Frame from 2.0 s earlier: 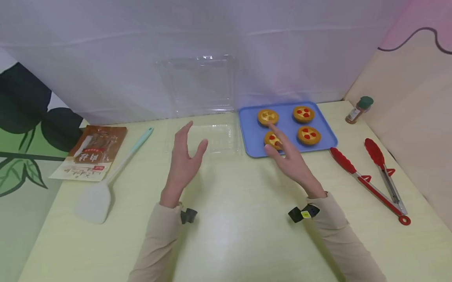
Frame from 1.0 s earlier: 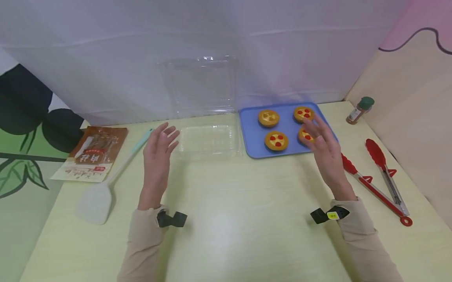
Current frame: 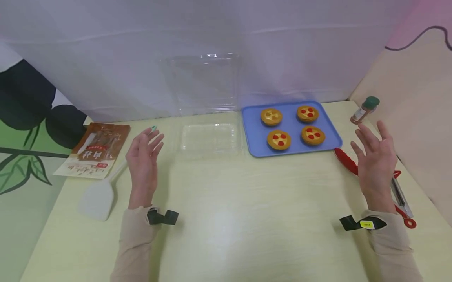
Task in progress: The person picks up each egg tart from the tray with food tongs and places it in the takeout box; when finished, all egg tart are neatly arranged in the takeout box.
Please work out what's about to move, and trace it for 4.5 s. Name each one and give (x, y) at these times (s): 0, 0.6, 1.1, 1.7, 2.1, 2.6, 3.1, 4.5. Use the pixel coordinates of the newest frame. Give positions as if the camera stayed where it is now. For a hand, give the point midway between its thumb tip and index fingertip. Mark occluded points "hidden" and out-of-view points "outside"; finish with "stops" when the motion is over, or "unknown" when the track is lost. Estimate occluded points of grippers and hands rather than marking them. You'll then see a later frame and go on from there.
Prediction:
red food tongs: (378, 175) (378, 175) (378, 175) (378, 175) (378, 175) (380, 174) (386, 161) hidden
left hand: (145, 131) (151, 141) (161, 144) (165, 144) stops
right hand: (373, 128) (390, 138) (395, 148) (388, 157) (382, 171) (370, 186) (373, 172) unknown

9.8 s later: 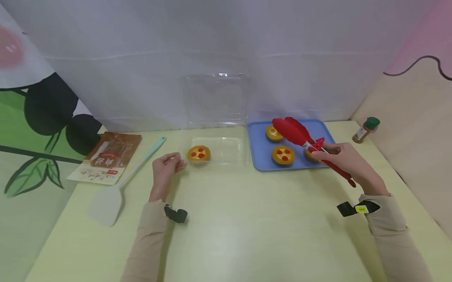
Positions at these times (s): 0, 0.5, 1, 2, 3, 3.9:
red food tongs: (314, 146) (348, 155) (350, 165) (343, 162) (294, 152) hidden
egg tart with red topping: (313, 154) (313, 154) (313, 154) (317, 149) (267, 138) hidden
right hand: (309, 149) (344, 167) (344, 176) (334, 171) (289, 155) unknown

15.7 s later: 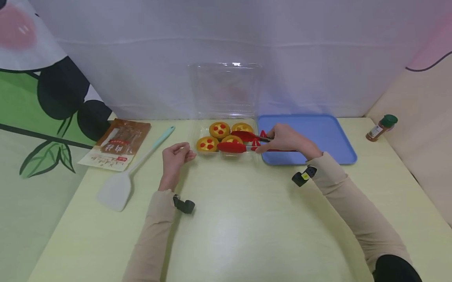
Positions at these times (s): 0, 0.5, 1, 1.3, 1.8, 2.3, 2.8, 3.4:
red food tongs: (257, 143) (263, 142) (296, 143) (343, 155) (408, 180) (406, 187) (398, 185) (398, 185)
right hand: (260, 148) (262, 151) (295, 153) (332, 161) (395, 189) (392, 194) (380, 168) unknown

